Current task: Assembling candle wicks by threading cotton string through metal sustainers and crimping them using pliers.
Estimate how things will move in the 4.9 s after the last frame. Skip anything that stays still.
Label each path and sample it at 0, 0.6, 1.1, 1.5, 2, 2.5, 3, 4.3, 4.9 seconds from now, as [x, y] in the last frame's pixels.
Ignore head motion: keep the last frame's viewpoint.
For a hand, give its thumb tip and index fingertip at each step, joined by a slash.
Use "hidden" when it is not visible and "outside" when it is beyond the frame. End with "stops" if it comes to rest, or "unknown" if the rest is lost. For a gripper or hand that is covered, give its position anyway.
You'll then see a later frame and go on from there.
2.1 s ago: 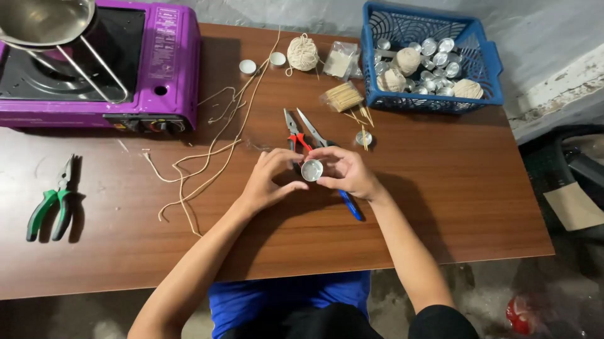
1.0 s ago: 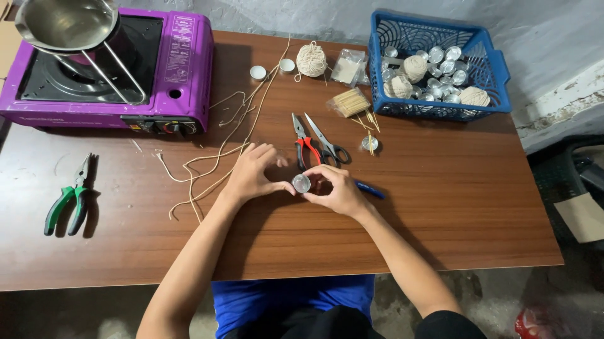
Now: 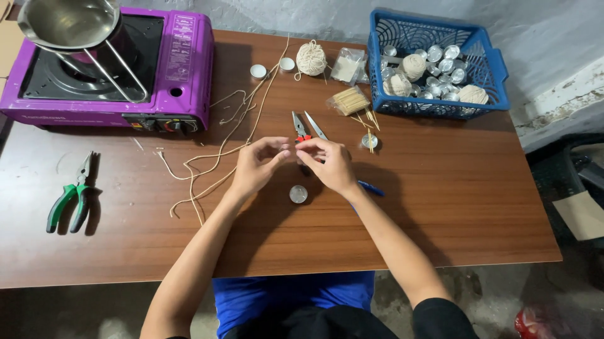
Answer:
blue-handled wire cutters: [366, 189] [366, 189] [366, 189] [366, 189] [366, 189] [366, 189] [366, 189] [354, 189] [341, 177]
left hand: [290, 153]/[287, 141] [296, 152]/[293, 143] [298, 154]/[294, 135] [303, 159]/[298, 149] [293, 151]/[291, 150] [289, 149]/[289, 148] [294, 154]/[289, 144] stops
right hand: [299, 154]/[297, 146] [303, 151]/[305, 143] [304, 155]/[314, 150] [304, 156]/[308, 151] [305, 152]/[304, 143] [305, 148]/[307, 141] [302, 159]/[300, 151] [357, 216]/[367, 180] [360, 186]/[337, 184]

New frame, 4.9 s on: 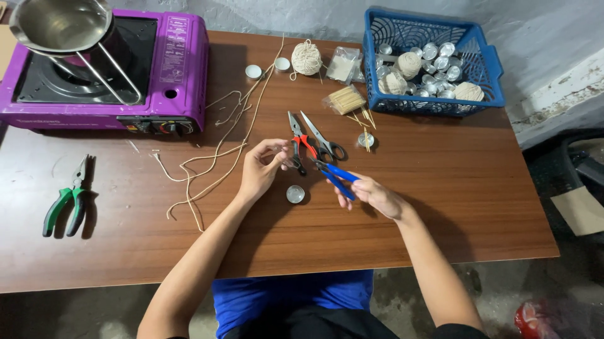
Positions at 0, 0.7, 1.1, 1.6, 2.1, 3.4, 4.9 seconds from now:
blue-handled wire cutters: [336, 176] [320, 163] stops
left hand: [287, 151]/[286, 141] [289, 154]/[288, 144] [293, 160]/[292, 149] [294, 159]/[293, 149] stops
right hand: [355, 185]/[333, 183] [325, 182]/[325, 149] [323, 182]/[320, 151] [325, 180]/[322, 154] [325, 181]/[321, 155] [325, 184]/[321, 158] [329, 185]/[325, 159]

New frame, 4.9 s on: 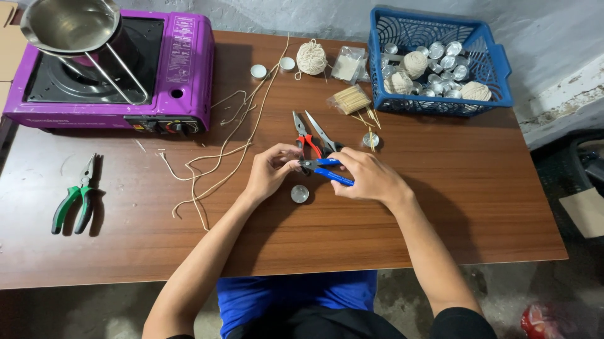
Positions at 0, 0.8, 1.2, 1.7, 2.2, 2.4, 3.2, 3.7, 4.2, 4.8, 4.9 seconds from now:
blue-handled wire cutters: [325, 168] [326, 167] [325, 166] [325, 168] [309, 160] [295, 154] [312, 147] [360, 173] [364, 174] stops
coil of thin metal wire: [297, 160] [298, 159] [298, 159] [300, 160] [287, 151] [274, 146] [257, 138] stops
left hand: [302, 163]/[301, 150] [301, 161]/[300, 149] [303, 162]/[301, 149] [304, 165]/[301, 151] [291, 154]/[289, 142] [275, 142]/[274, 135] [258, 138]/[258, 128] [273, 160]/[268, 151] [279, 165]/[277, 158] [286, 161]/[275, 160] [289, 163]/[279, 159]
right hand: [333, 185]/[330, 159] [335, 183]/[332, 158] [334, 182]/[330, 157] [330, 182]/[333, 159] [313, 173]/[321, 152] [298, 165]/[308, 145] [310, 163]/[316, 141] [357, 185]/[370, 167] [362, 187]/[374, 166] [363, 185]/[371, 163] [363, 174]/[369, 160]

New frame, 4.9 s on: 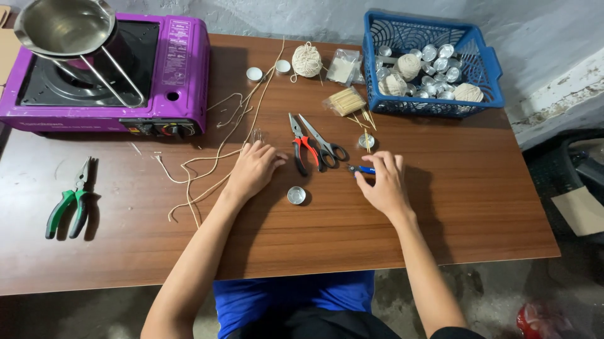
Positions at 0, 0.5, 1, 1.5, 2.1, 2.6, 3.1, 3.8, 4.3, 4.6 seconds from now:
pair of wooden toothpicks: hidden hidden hidden hidden hidden hidden hidden [321, 111] [297, 161] [296, 160]
left hand: [285, 164]/[275, 161] [287, 167]/[280, 162] [286, 168]/[281, 162] [286, 169]/[279, 164] [286, 169]/[280, 163] [286, 169]/[278, 164] [287, 169]/[280, 163] [276, 150]/[275, 139] [292, 156]/[289, 146] [295, 158]/[290, 146]
right hand: [359, 175]/[364, 161] [326, 112]/[334, 103] [335, 103]/[329, 105] [333, 106]/[333, 106] [332, 98]/[330, 105] [326, 105]/[328, 107] [325, 106]/[328, 110] [322, 106]/[323, 106] [303, 151]/[302, 147] [300, 149]/[301, 145]

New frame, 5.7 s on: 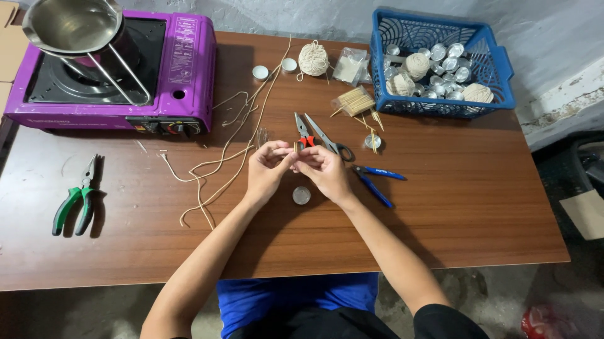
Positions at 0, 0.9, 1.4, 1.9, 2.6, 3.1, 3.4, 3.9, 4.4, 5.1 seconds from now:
pair of wooden toothpicks: [296, 150] [300, 154] [301, 163] [302, 159] stops
left hand: [298, 155]/[290, 144] [297, 155]/[298, 148] [301, 162]/[301, 162] [303, 159]/[301, 156] [301, 158]/[301, 155] [301, 156]/[303, 152] [303, 156]/[303, 154] [302, 159]/[301, 155] stops
right hand: [292, 163]/[297, 152] [300, 160]/[303, 149] [301, 170]/[300, 161] [305, 162]/[302, 156] [307, 155]/[303, 151] [306, 156]/[301, 154] [309, 157]/[301, 155] [305, 157]/[300, 154] stops

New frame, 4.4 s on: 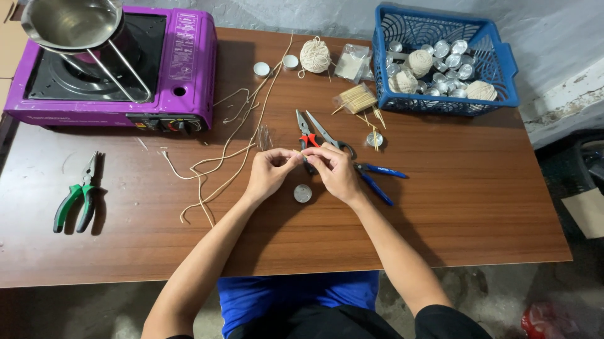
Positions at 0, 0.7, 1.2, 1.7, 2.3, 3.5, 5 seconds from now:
left hand: [303, 158]/[302, 156] [305, 159]/[302, 156] [303, 163]/[301, 160] [300, 167]/[298, 164] [297, 169]/[295, 165] [304, 169]/[302, 164] [302, 164]/[303, 161]

